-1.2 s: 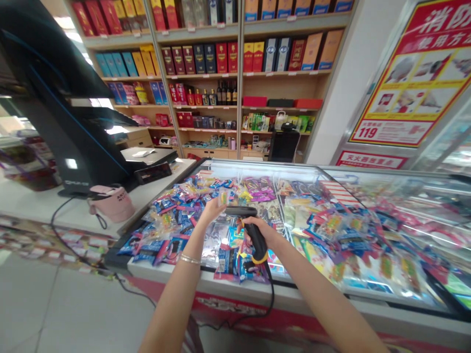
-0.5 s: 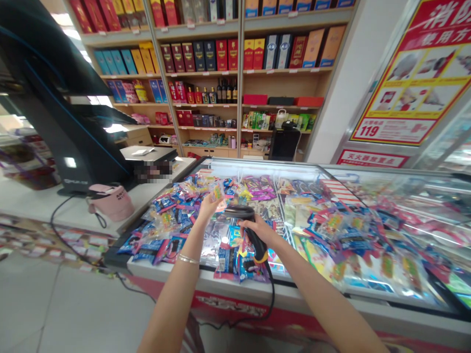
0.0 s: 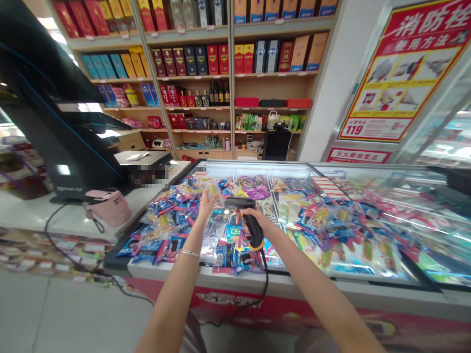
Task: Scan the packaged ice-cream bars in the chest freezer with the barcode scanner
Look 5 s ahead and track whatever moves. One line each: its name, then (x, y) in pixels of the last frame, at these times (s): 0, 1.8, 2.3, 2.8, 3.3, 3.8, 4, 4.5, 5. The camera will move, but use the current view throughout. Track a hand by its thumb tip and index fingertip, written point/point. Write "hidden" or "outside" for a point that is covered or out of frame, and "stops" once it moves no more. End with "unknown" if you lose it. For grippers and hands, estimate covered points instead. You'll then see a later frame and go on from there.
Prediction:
black and yellow barcode scanner: (251, 221) (334, 217) (274, 213) (272, 218) (272, 219) (281, 218) (316, 220) (404, 253) (395, 254)
blue and pink wrapped bar: hidden hidden (242, 202) (233, 197) (236, 197) (236, 195) (252, 192) (315, 202) (318, 206)
right hand: (242, 212)/(239, 213) (328, 205)/(319, 207) (268, 202)/(265, 205) (264, 208)/(260, 211) (264, 209)/(260, 212) (277, 208)/(271, 210) (311, 210)/(304, 213) (401, 241)/(390, 239) (391, 242)/(381, 239)

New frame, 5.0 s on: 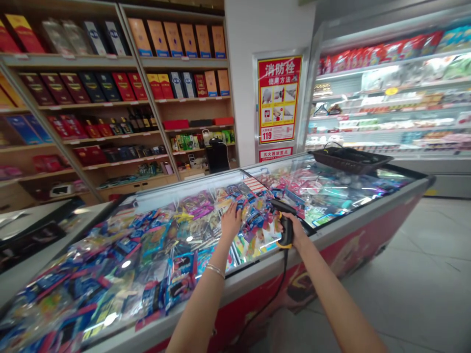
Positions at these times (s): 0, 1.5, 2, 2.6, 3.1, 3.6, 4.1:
black and yellow barcode scanner: (286, 222) (198, 238) (193, 243) (193, 243) (190, 249) stops
left hand: (239, 210)/(237, 202) (164, 237)/(161, 227) (165, 241)/(163, 226) (151, 230)/(162, 234) (154, 229)/(163, 235) (157, 229)/(163, 242) (158, 229)/(160, 243)
right hand: (282, 214)/(279, 214) (190, 232)/(187, 236) (188, 235)/(181, 241) (189, 236)/(180, 241) (188, 244)/(178, 248) stops

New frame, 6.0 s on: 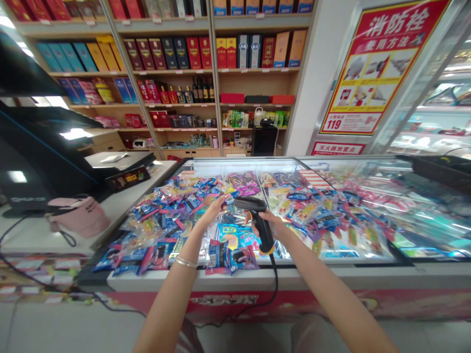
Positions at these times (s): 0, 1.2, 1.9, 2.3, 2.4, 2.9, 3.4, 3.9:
black and yellow barcode scanner: (261, 221) (277, 217) (379, 236) (376, 234) (378, 234) (294, 207) (248, 219) (248, 219)
blue and pink wrapped bar: (227, 198) (226, 195) (313, 199) hidden hidden hidden hidden hidden
left hand: (225, 195)/(231, 197) (226, 191)/(231, 194) (318, 200)/(307, 189) (314, 200)/(304, 189) (308, 197)/(297, 187) (205, 189)/(200, 184) (194, 203)/(191, 198) (206, 201)/(199, 195)
right hand: (260, 215)/(247, 213) (282, 213)/(267, 211) (379, 226)/(367, 224) (376, 226)/(366, 224) (377, 226)/(367, 223) (290, 200)/(284, 199) (245, 208)/(237, 214) (246, 210)/(237, 213)

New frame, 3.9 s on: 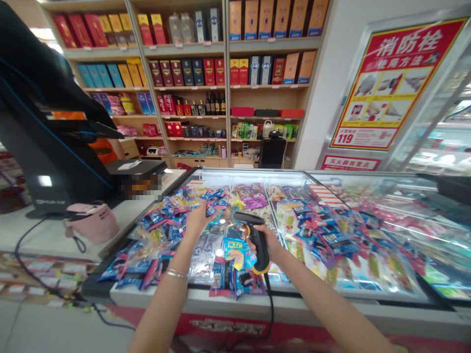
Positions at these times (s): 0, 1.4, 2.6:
blue and pink wrapped bar: (211, 210) (228, 213) (225, 214)
left hand: (214, 213)/(207, 206) (229, 215)/(225, 206) (231, 215)/(232, 207)

